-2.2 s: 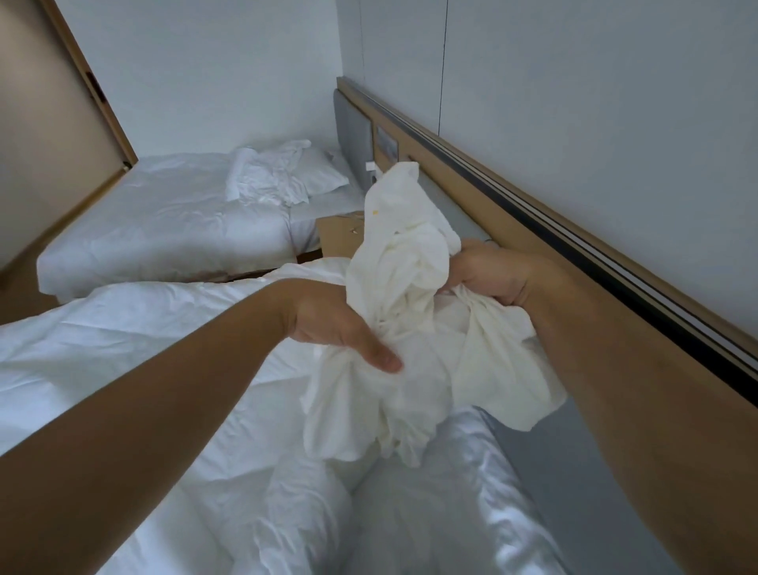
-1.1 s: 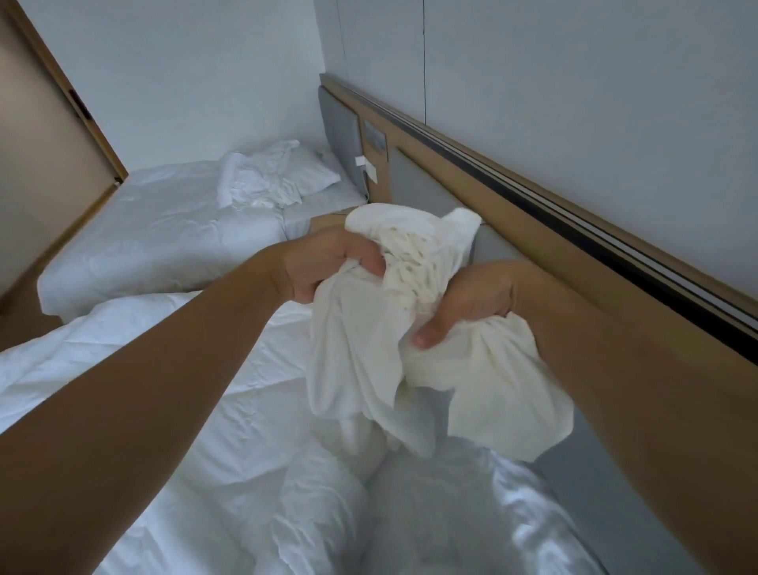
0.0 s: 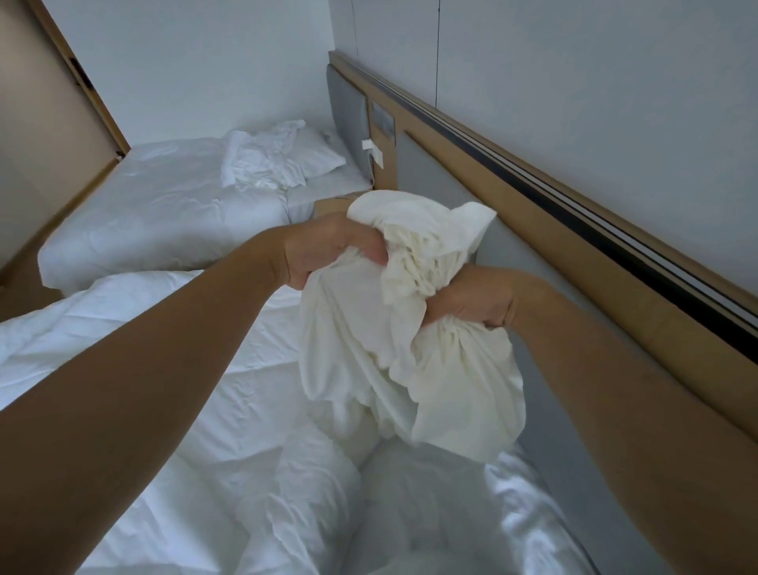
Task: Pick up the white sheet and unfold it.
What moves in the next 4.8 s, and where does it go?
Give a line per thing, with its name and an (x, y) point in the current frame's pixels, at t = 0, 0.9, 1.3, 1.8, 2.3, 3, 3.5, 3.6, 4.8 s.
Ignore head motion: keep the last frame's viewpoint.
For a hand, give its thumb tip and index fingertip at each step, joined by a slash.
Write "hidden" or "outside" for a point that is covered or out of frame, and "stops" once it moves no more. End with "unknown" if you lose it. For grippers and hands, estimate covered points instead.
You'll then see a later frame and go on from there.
off-white sheet: (409, 332) (404, 297) (399, 313) (399, 287) (395, 313) (419, 278) (419, 278) (416, 276) (432, 270)
left hand: (381, 265)/(411, 259) (367, 287)/(395, 282) (357, 222)/(394, 224) (355, 304)/(390, 284) (371, 235)/(403, 217) (389, 255)/(371, 263) (347, 332)/(352, 337) (357, 322)/(376, 317) (274, 349)/(308, 332)
right hand: (406, 329)/(393, 302) (408, 243)/(388, 221) (383, 295)/(360, 254) (403, 221)/(384, 194) (383, 291)/(371, 248) (408, 232)/(403, 210) (426, 226)/(422, 208) (426, 221)/(423, 206) (465, 167)/(462, 142)

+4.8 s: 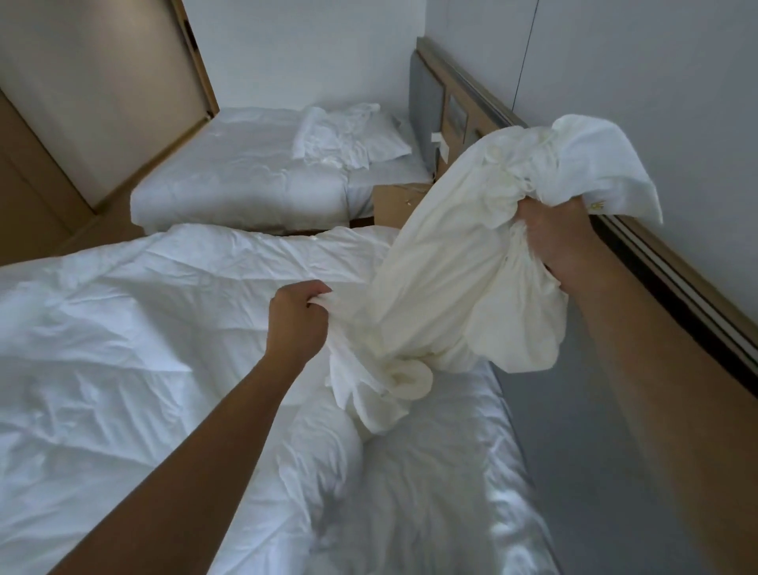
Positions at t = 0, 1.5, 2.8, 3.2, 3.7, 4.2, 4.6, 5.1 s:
off-white sheet: (462, 273) (430, 350) (434, 338) (471, 331) (474, 312) (486, 299) (495, 302) (490, 307)
left hand: (309, 314)/(340, 305) (391, 331)/(437, 303) (399, 333)/(431, 322) (449, 314)/(462, 301) (450, 296)/(470, 298) (486, 264)/(501, 259) (480, 294)/(494, 296) (479, 253)/(503, 251)
right hand: (513, 182)/(516, 157) (465, 277)/(441, 254) (438, 295)/(426, 278) (479, 327)/(448, 302) (479, 277)/(474, 261) (503, 257)/(497, 248) (500, 258)/(489, 258) (498, 306)/(468, 294)

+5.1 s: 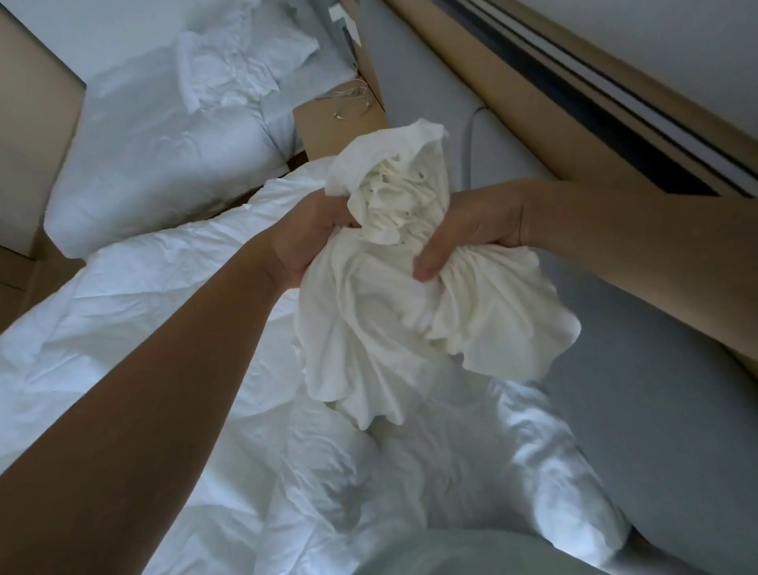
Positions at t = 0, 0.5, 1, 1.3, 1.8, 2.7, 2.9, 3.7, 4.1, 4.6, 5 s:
off-white sheet: (415, 290) (422, 275) (417, 284) (418, 270) (422, 284) (429, 292) (413, 285) (425, 266) (416, 277) (422, 269) (417, 270)
left hand: (367, 224)/(405, 203) (359, 307)/(403, 290) (356, 227)/(398, 215) (355, 311)/(395, 280) (379, 265)/(410, 224) (375, 360)/(415, 334) (357, 276)/(395, 251) (369, 305)/(408, 273) (350, 226)/(386, 202) (376, 319)/(416, 290) (373, 310)/(416, 289)
right hand: (425, 285)/(386, 274) (416, 194)/(396, 207) (457, 304)/(406, 294) (426, 219)/(386, 214) (477, 287)/(414, 285) (406, 231)/(391, 236) (432, 271)/(393, 278) (417, 199)/(393, 205) (427, 295)/(377, 281) (413, 227)/(387, 224) (407, 211)/(385, 214)

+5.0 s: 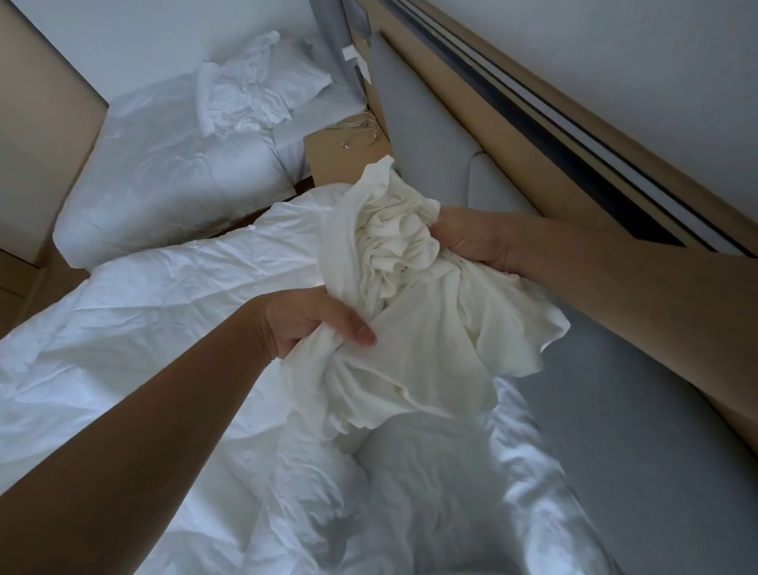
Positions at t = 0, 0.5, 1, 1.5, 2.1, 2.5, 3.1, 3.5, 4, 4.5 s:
off-white sheet: (409, 308) (408, 308) (408, 309) (410, 312) (402, 318) (414, 320) (390, 344) (416, 337) (390, 318) (394, 314)
left hand: (364, 346)/(406, 327) (334, 319)/(379, 291) (338, 283)/(372, 257) (348, 364)/(399, 342) (344, 276)/(381, 255) (355, 361)/(406, 335) (325, 301)/(366, 277) (376, 359)/(411, 338) (331, 299)/(353, 287) (350, 310)/(384, 299)
right hand: (402, 251)/(381, 253) (402, 259)/(379, 268) (442, 333)/(394, 320) (422, 277)/(383, 263) (435, 318)/(386, 302) (416, 274)/(383, 263) (416, 356)/(369, 334) (403, 283)/(382, 270) (425, 309)/(374, 313) (396, 287)/(360, 260)

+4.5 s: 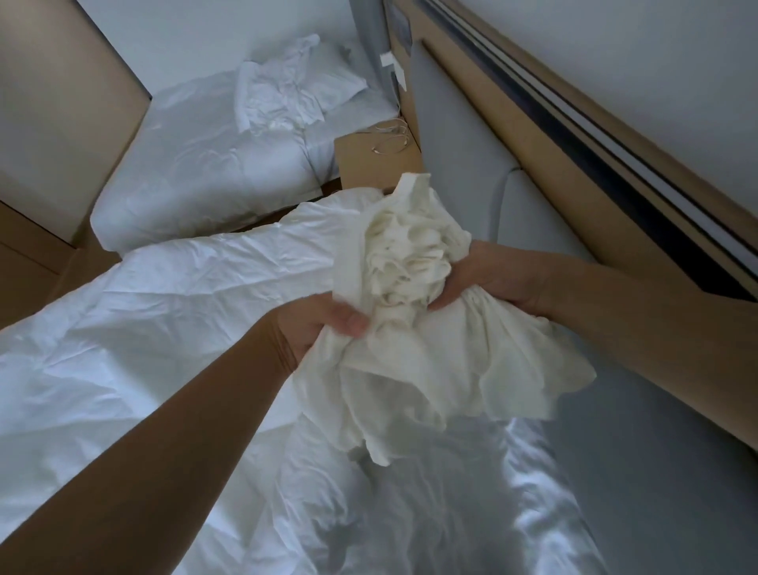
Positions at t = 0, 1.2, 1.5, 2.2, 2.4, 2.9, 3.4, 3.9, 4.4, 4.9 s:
off-white sheet: (424, 332) (336, 406) (335, 471) (409, 479) (397, 489) (379, 495) (336, 513) (351, 511) (323, 461) (332, 491)
white quilted duvet: (172, 368) (172, 368) (172, 368) (89, 545) (71, 558) (158, 472) stops
left hand: (381, 326)/(415, 316) (327, 527)/(303, 439) outside/(262, 550) (219, 514)/(221, 499) (235, 540)/(244, 517) outside/(279, 528) (267, 562)/(282, 497) (283, 442)/(333, 454) (321, 532)/(302, 491) (305, 545)/(308, 529)
right hand: (427, 304)/(393, 274) (382, 449)/(383, 436) (400, 509)/(397, 527) outside outside outside outside/(351, 564) (383, 564)/(333, 554) (329, 478)/(323, 460) (356, 568)/outside

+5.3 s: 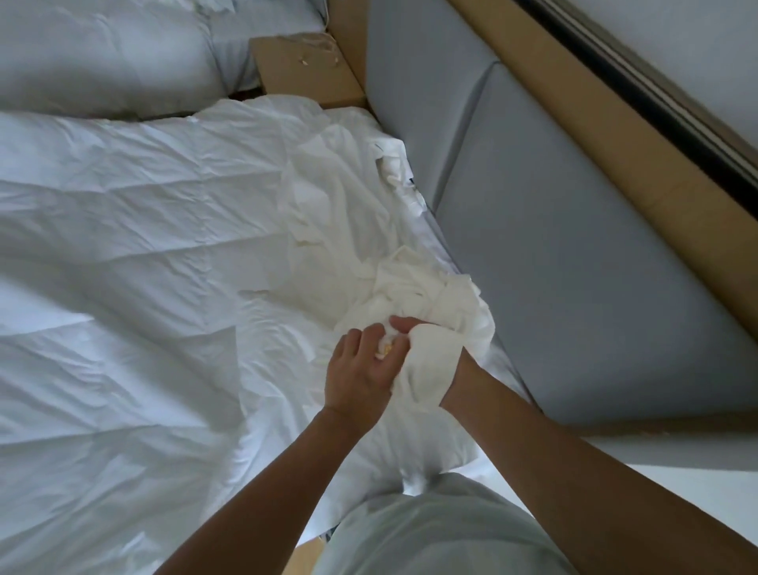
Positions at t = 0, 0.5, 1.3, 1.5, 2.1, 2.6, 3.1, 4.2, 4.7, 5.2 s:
off-white sheet: (391, 290) (400, 283) (391, 296) (385, 311) (365, 317) (372, 320) (367, 307) (391, 308) (405, 313) (378, 301)
white quilted duvet: (148, 314) (148, 314) (148, 314) (140, 318) (93, 325) (127, 304) (117, 288) (153, 266) (184, 258) (153, 272)
left hand: (384, 350)/(396, 333) (432, 375)/(415, 323) (335, 394)/(283, 346) (302, 403)/(274, 351) (286, 367)/(267, 314) (336, 380)/(337, 366) (362, 351)/(348, 358) (386, 357)/(378, 363) (395, 357)/(402, 354) (401, 337)/(380, 327)
right hand: (390, 322)/(383, 330) (415, 307)/(413, 304) (402, 317)/(407, 298) (410, 329)/(418, 318) (383, 361)/(390, 344) (384, 372)/(396, 344) (373, 371)/(379, 347) (419, 367)/(409, 378) (427, 367)/(419, 373) (395, 354)/(393, 363)

